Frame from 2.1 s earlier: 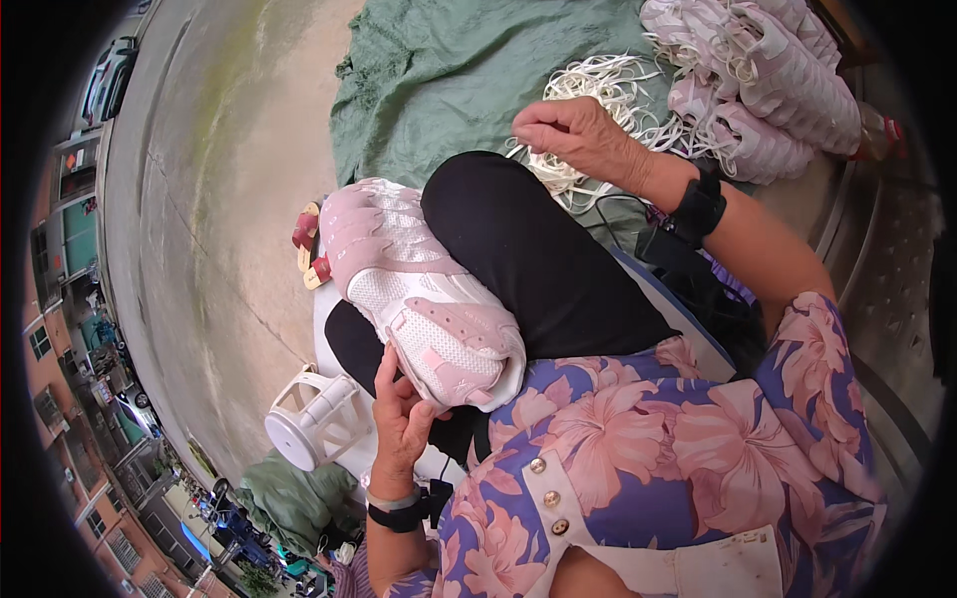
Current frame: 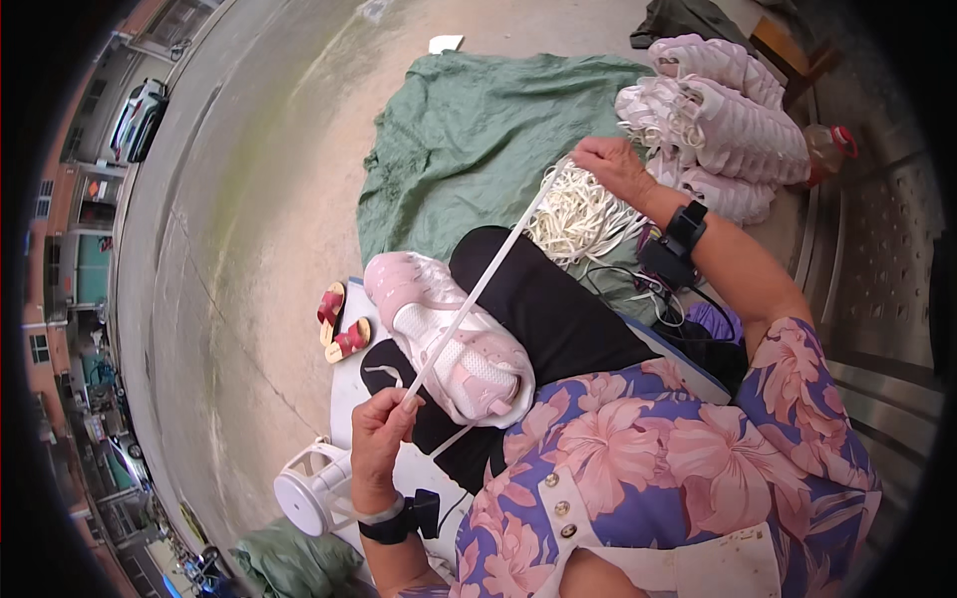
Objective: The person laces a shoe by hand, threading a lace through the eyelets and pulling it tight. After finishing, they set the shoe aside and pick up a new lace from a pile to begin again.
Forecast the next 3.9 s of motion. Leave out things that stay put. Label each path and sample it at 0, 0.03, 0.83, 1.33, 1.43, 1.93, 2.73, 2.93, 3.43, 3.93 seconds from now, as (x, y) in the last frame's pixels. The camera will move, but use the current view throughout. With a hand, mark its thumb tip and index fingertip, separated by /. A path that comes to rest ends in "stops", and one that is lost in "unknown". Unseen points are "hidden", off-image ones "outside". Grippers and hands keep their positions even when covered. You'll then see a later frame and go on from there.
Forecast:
white shoelace: (486, 278) (485, 285) (444, 336) (436, 344) (437, 342) (435, 337) (440, 336) (439, 339) stops
left hand: (411, 404)/(420, 407) (408, 401)/(418, 404) (438, 369)/(435, 362) (434, 354)/(420, 350) (434, 353)/(418, 350) (437, 347)/(422, 350) (440, 351)/(426, 350) (439, 359)/(425, 351) (433, 350)/(426, 349) (437, 348)/(428, 348)
right hand: (550, 172)/(559, 178) (573, 163)/(580, 168) (469, 318)/(466, 312) (457, 333)/(449, 330) (457, 329)/(450, 326) (457, 327)/(453, 323) (458, 328)/(452, 324) (456, 327)/(452, 320) (443, 337)/(448, 328) (443, 341)/(450, 330)

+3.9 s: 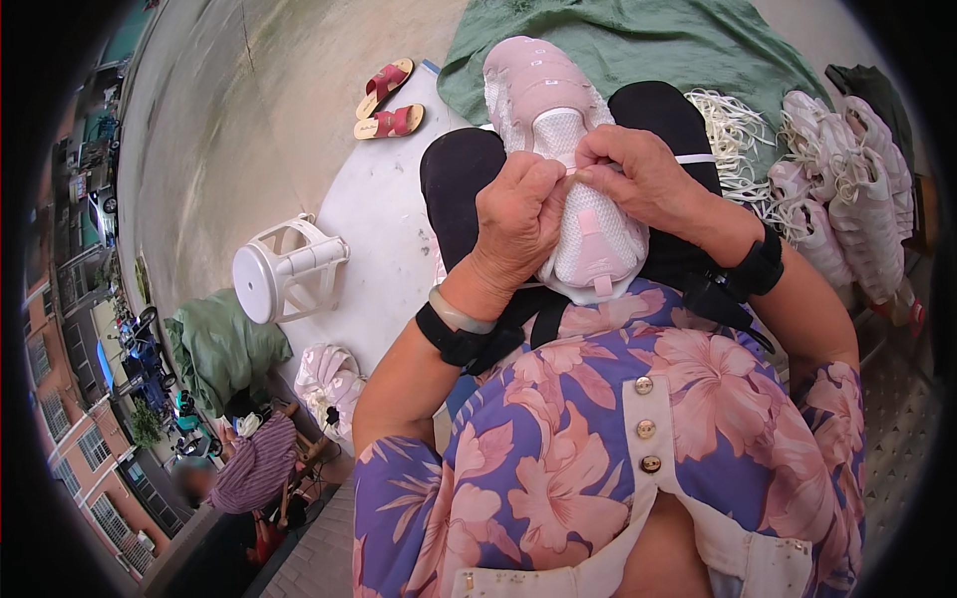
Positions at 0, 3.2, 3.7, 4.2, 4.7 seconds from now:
white shoelace: (570, 170) (576, 174) (564, 168) (590, 167) (583, 176)
left hand: (568, 177)/(561, 172) (53, 331)/(54, 322) (234, 239)/(236, 251) (571, 219)/(577, 208) (573, 218)/(578, 200)

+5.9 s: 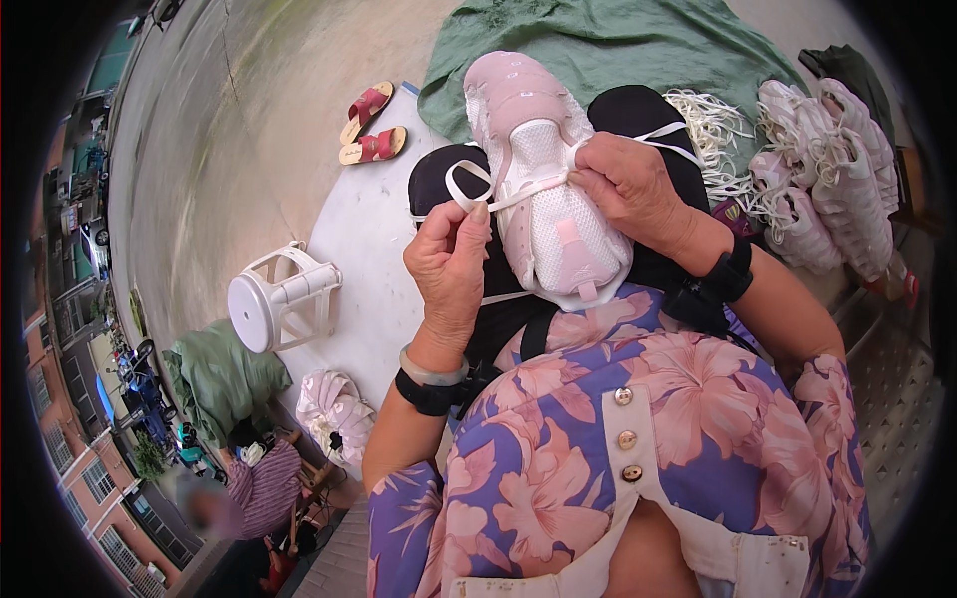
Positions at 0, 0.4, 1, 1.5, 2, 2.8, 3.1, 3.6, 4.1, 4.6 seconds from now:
white shoelace: (532, 188) (539, 183) (543, 180) (544, 181) (546, 181) (535, 144) (533, 150) (522, 156) (522, 163) (520, 172)
left hand: (481, 211)/(486, 213) (500, 209)/(503, 206) (505, 180)/(496, 154) (506, 185)/(499, 161) (508, 184)/(501, 158) (511, 147)/(494, 149) (524, 181)/(484, 157) (526, 204)/(503, 153) (512, 194)/(505, 182) (508, 202)/(511, 193)
right hand: (578, 179)/(582, 168) (584, 177)/(596, 166) (584, 218)/(581, 197) (605, 251)/(599, 182) (608, 242)/(598, 181) (597, 182)/(576, 140) (587, 165)/(582, 113) (542, 174)/(548, 88) (533, 174)/(538, 91) (539, 199)/(547, 176)

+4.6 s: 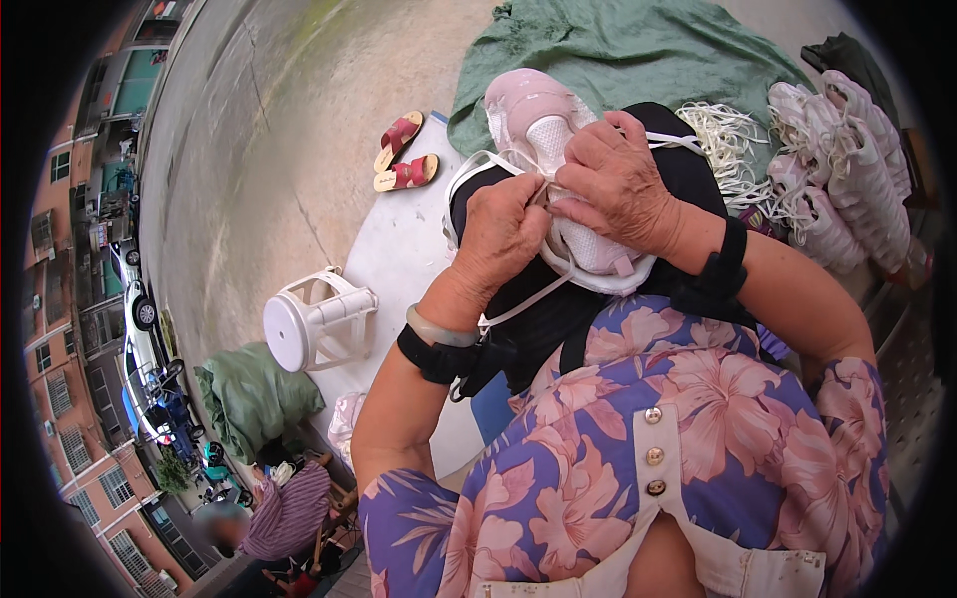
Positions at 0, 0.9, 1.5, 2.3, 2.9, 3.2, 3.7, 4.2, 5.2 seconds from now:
white shoelace: (547, 179) (579, 171) (582, 165) (553, 175) (586, 141) (572, 171) (588, 165) (579, 157) (558, 181)
left hand: (538, 208)/(541, 201) (547, 203)/(535, 158) (546, 176)/(544, 162) (516, 160)/(515, 140) (554, 160)/(527, 131) (571, 185)/(524, 138) (584, 180)/(540, 115) (581, 174)/(567, 164) (418, 295)/(414, 297)
right hand: (566, 205)/(572, 181) (798, 271)/(811, 281) (640, 205)/(638, 180) (752, 317)/(755, 313) (633, 188)/(623, 134) (598, 225)/(595, 152) (608, 196)/(609, 169) (611, 182)/(599, 175) (612, 217)/(607, 152)

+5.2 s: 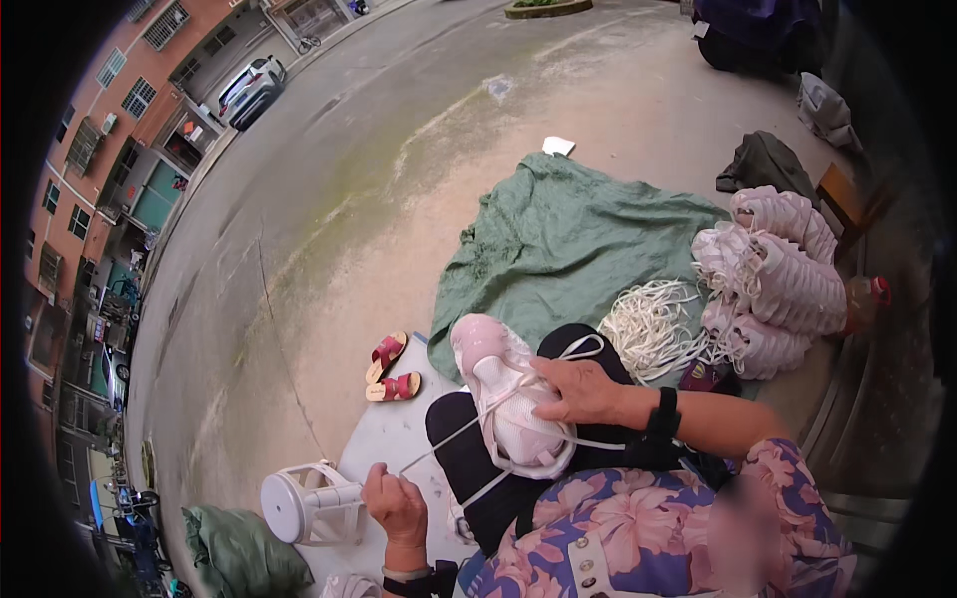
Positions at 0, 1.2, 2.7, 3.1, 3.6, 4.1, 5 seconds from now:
pink and white shoe: (511, 395) (503, 400) (489, 432) stops
white shoelace: (499, 401) (495, 398) (478, 441) (482, 427) (481, 408) (489, 408) (531, 415)
left hand: (406, 486)/(403, 487) (248, 568)/(264, 577) (212, 513)/(206, 506) (391, 430)/(377, 409) (477, 407)/(462, 379) (484, 414)/(466, 382) (593, 493)/(584, 491)
right hand: (540, 419)/(533, 372) (530, 379)/(531, 370) (666, 225)/(615, 226) (589, 299)/(573, 298) (486, 407)/(492, 414) (484, 403)/(492, 410) (530, 317)/(536, 296)

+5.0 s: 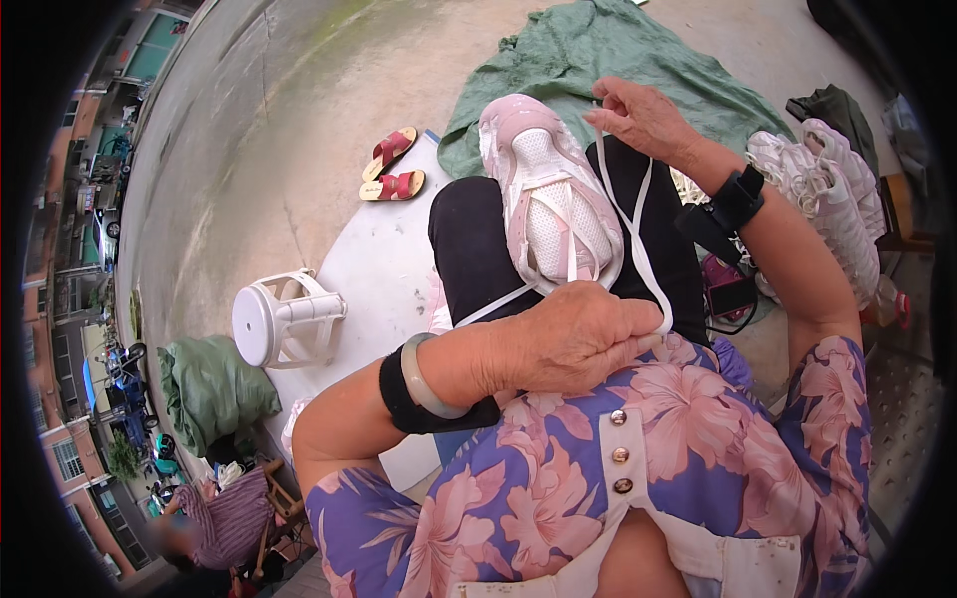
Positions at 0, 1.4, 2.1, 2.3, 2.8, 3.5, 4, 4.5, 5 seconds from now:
white shoelace: (574, 224) (578, 241) (562, 234) (561, 234) (560, 236) (563, 241) (566, 268) (569, 253) (573, 245)
left hand: (646, 350)/(633, 345) (657, 349)/(660, 347) (635, 377)/(647, 368) (638, 378)/(647, 368) (646, 375)/(647, 366) (656, 342)/(649, 339) (627, 524)/(658, 488) (648, 457)/(668, 426) (677, 444)/(673, 427)
right hand: (591, 116)/(601, 98) (544, 183)/(538, 177) (565, 193)/(558, 184) (558, 189)/(553, 182) (568, 164)/(561, 150) (512, 144)/(548, 132) (516, 153)/(549, 135) (570, 179)/(574, 164) (612, 206)/(605, 197)

